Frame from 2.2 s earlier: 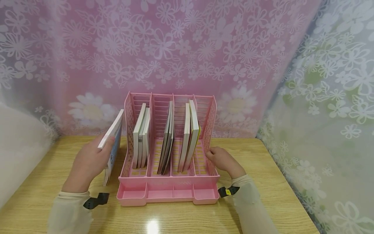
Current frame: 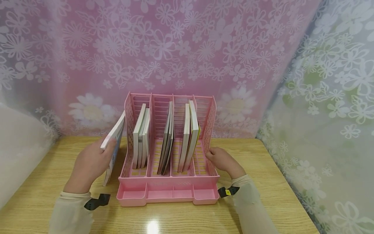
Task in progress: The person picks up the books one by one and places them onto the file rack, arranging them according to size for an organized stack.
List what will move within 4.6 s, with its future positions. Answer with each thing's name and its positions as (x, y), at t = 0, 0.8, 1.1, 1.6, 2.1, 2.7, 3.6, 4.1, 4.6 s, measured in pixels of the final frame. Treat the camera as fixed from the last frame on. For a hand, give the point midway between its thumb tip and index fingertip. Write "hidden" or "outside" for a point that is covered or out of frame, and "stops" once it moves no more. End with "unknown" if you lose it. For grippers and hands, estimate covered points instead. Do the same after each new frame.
white book with blue cover panel: (115, 144) (111, 142) (113, 142) (114, 142) (108, 136) (95, 112) (94, 115) (138, 121) (145, 125)
left hand: (118, 139) (111, 138) (116, 140) (116, 142) (107, 135) (93, 124) (90, 142) (112, 141) (129, 141)

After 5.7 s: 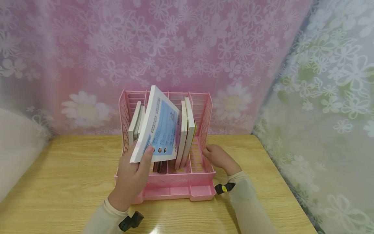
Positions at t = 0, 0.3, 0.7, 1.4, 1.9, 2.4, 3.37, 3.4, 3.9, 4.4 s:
white book with blue cover panel: (159, 127) (165, 127) (175, 131) (179, 134) stops
left hand: (156, 142) (163, 139) (177, 136) (186, 138) (188, 138) (186, 148) (186, 140) (186, 140) (187, 154) (127, 154)

